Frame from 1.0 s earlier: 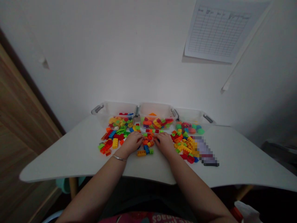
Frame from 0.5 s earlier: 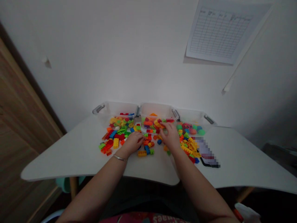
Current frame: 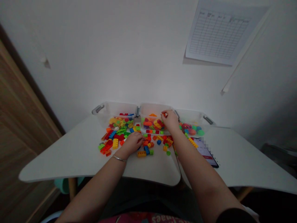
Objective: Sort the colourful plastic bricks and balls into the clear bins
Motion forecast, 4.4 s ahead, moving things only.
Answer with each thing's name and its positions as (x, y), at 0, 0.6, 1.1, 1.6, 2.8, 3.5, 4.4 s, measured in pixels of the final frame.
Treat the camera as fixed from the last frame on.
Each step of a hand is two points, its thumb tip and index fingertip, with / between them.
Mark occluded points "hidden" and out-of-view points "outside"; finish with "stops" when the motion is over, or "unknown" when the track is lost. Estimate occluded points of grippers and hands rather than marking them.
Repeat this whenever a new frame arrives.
small blue brick: (159, 142) (159, 142) (159, 142) (160, 142) (161, 139) (167, 116) (165, 120)
right hand: (162, 115)/(161, 113) (162, 116)/(160, 115) (163, 133)/(160, 132) (160, 143)/(158, 140) (160, 139)/(158, 134) (164, 116)/(162, 114) (173, 115)/(168, 114)

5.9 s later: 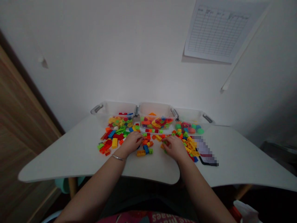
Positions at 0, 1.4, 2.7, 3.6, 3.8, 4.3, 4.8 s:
small yellow brick: (162, 146) (166, 111) hidden hidden hidden hidden hidden
small green brick: (166, 142) (161, 138) (161, 138) (159, 143) (159, 142) (160, 142) hidden
right hand: (164, 143)/(162, 141) (164, 113)/(163, 110) (170, 125)/(165, 121) (161, 144)/(158, 141) (160, 144)/(157, 140) (161, 144)/(159, 141) (169, 120)/(164, 116)

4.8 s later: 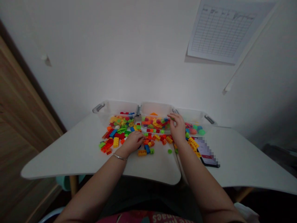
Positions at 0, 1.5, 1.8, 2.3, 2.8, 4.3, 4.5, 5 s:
small orange-red brick: (163, 138) (163, 139) (163, 139) (163, 138) (161, 139) (169, 118) hidden hidden
right hand: (171, 120)/(166, 116) (163, 139)/(161, 136) (164, 142)/(165, 138) (164, 143)/(163, 140) (162, 140)/(159, 137) (168, 121)/(169, 114) (167, 122)/(168, 115) (160, 141)/(158, 137)

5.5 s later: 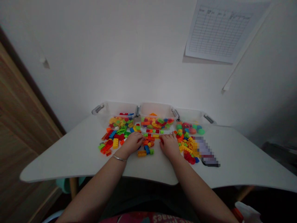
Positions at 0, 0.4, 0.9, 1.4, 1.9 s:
small red brick: (161, 140) (160, 140) (159, 139) (168, 117) (165, 114)
right hand: (161, 141)/(159, 137) (161, 141)/(159, 139) (161, 141)/(157, 139) (168, 121)/(166, 119) (167, 117)/(162, 117)

